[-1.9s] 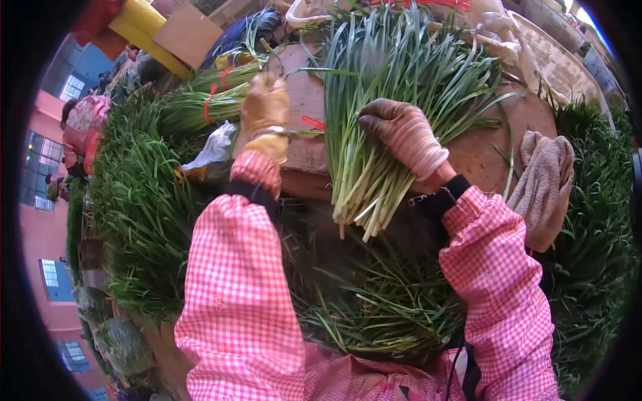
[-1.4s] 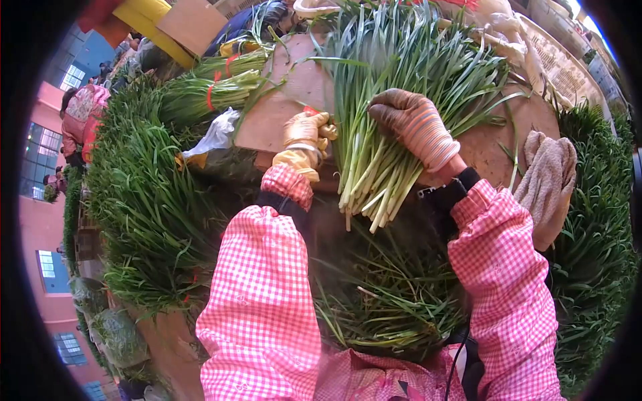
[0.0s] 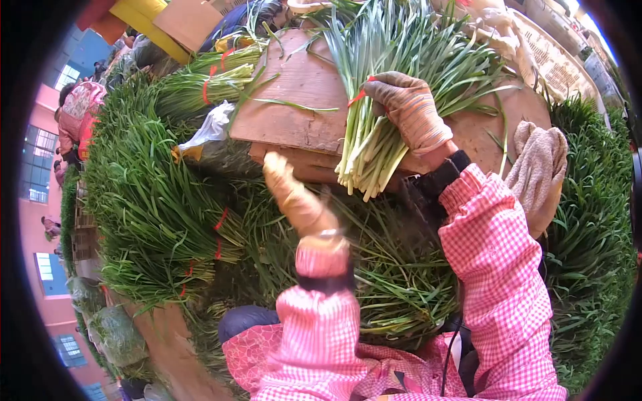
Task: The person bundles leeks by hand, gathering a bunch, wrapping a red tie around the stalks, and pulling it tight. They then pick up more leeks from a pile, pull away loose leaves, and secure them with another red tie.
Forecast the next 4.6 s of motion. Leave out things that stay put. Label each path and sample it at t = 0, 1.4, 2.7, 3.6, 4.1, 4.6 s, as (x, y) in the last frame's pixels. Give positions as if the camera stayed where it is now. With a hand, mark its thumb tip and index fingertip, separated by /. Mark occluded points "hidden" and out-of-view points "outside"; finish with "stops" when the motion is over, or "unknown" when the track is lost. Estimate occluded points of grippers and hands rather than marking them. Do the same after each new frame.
trimmed leek bunch: (393, 90) (404, 87) (423, 85) (424, 99) (426, 96) (422, 101)
red tie strip: (359, 94) (353, 104) (342, 65) (369, 115) (414, 138) (380, 180)
left hand: (265, 163)/(279, 153) (373, 154)/(327, 90) (363, 147)/(343, 103) (359, 149)/(354, 93) stops
right hand: (367, 85)/(366, 84) (344, 91)/(345, 85) (335, 81)/(336, 79) (399, 97)/(398, 83) (413, 133)/(410, 132) (377, 67)/(381, 47)

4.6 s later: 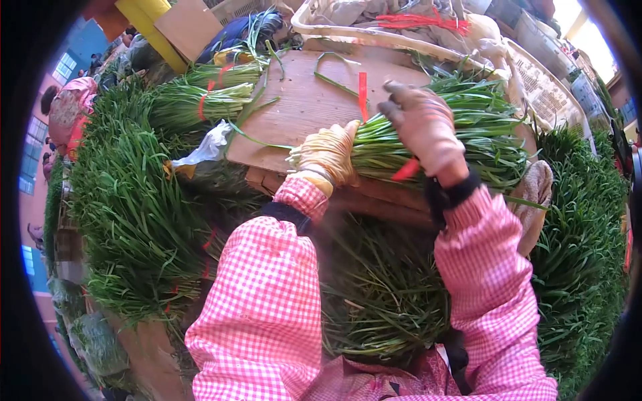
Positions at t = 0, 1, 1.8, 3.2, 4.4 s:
trimmed leek bunch: (421, 138) (420, 133) (415, 136) (405, 139) (397, 141)
left hand: (354, 184)/(355, 125) (329, 180)/(331, 112) (326, 173)/(337, 120) (228, 359)/(222, 344) (304, 184)/(314, 182)
right hand: (384, 105)/(388, 84) (363, 164)/(370, 114) (368, 175)/(371, 114) (327, 146)/(318, 133) (358, 194)/(359, 185)

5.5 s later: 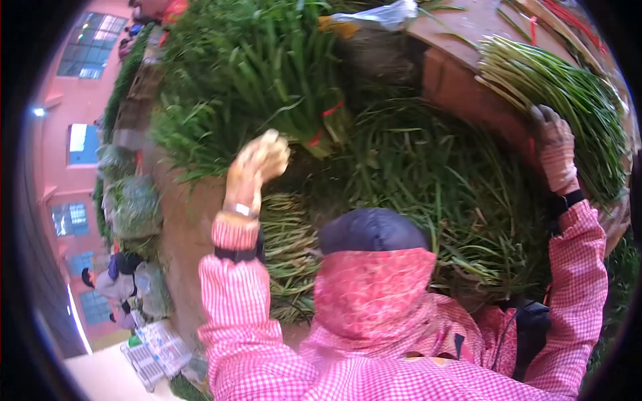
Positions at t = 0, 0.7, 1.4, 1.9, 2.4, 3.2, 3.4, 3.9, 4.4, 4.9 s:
leafy handful of leeks: hidden hidden (253, 257) (248, 263) (263, 256) (256, 269) (258, 271) (254, 271) (265, 261) (261, 252)
left hand: (263, 145)/(272, 135) (287, 306)/(294, 304) (279, 298)/(277, 290) (286, 295)/(290, 288) (288, 283)/(292, 276) (259, 280)/(274, 267) (268, 280)/(279, 268) (257, 277)/(276, 267) (265, 272)/(294, 267) (296, 283)/(289, 265)
right hand: (542, 126)/(533, 105) (337, 206)/(322, 173) (296, 268)/(275, 244) (264, 271)/(263, 254) (290, 260)/(276, 240) (271, 290)/(270, 276) (244, 271)/(245, 259) (263, 294)/(268, 277) (286, 284)/(288, 251) (279, 263)/(279, 246)

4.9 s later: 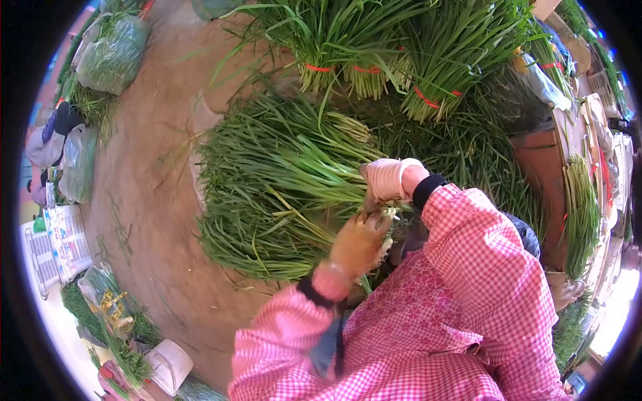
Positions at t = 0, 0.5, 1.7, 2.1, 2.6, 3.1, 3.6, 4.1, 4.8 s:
leafy handful of leeks: (326, 178) (312, 177) (477, 153) (576, 175) (608, 219) (585, 291) (583, 280) (582, 278) (615, 275)
left hand: (387, 242)/(387, 216) (377, 226)/(371, 193) (377, 208)/(365, 182) (369, 213)/(364, 186) (579, 242)/(543, 242) (570, 219)/(578, 218) (589, 213)/(595, 208) (607, 209)/(609, 202) unknown
right hand: (371, 207)/(373, 185) (375, 195)/(375, 183) (564, 174)/(549, 125) (613, 197)/(612, 183) (626, 254)/(631, 235) (583, 349)/(597, 332) (569, 348)/(584, 332) (563, 344)/(578, 331) (536, 325)/(554, 310)

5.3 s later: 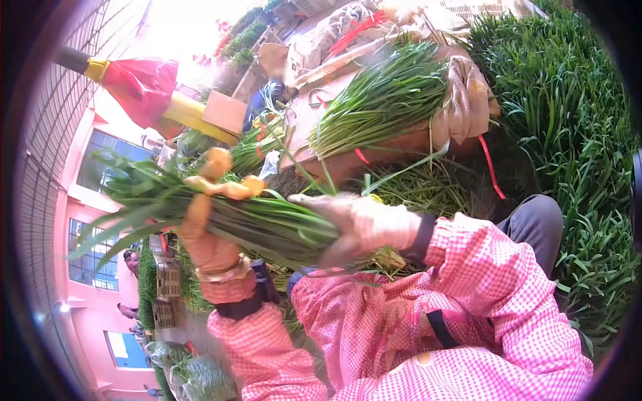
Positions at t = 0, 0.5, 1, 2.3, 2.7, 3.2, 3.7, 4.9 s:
leafy handful of leeks: (251, 219) (255, 268) (251, 282) (225, 231) (278, 298) (278, 313) (300, 300) (304, 310)
left hand: (191, 200)/(204, 171) (153, 252)/(158, 245) (130, 238)/(134, 220) (117, 204)/(123, 196) (179, 308)/(183, 303) (204, 337)/(206, 331) (218, 337)/(220, 332) (253, 347)/(256, 338)
right hand: (324, 247)/(299, 202) (394, 262)/(376, 234) (326, 269)/(315, 274) (310, 248)/(306, 204) (386, 190)/(381, 186) (302, 295)/(292, 284) (413, 192)/(413, 191) (327, 282)/(321, 273)

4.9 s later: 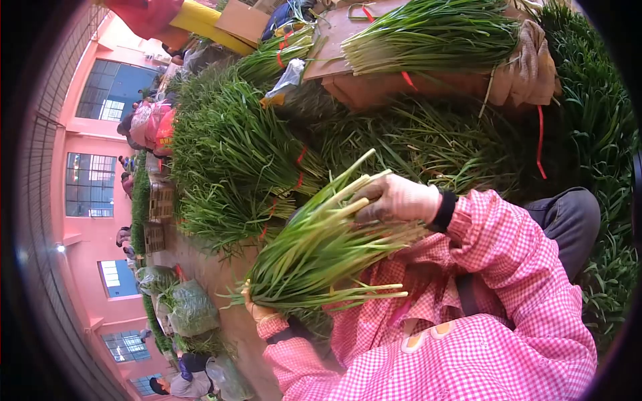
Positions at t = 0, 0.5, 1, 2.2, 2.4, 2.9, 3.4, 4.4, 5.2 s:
leafy handful of leeks: (316, 251) (320, 257) (312, 261) (314, 248) (316, 251) (318, 248) (331, 246) (330, 231) (327, 229)
left hand: (247, 286)/(251, 275) (231, 288)/(228, 279) (209, 282)/(210, 272) (243, 292)/(245, 282) (244, 294)/(248, 284) (252, 295)/(249, 286) (240, 278)/(243, 269) (249, 271)/(250, 261) (237, 263)/(238, 253)
right hand: (361, 223)/(352, 210) (417, 177)/(411, 157) (353, 235)/(351, 231) (389, 238)/(382, 235) (451, 205)/(439, 197) (402, 236)/(398, 237) (441, 251)/(427, 245) (373, 298)/(351, 291) (426, 196)/(413, 191)

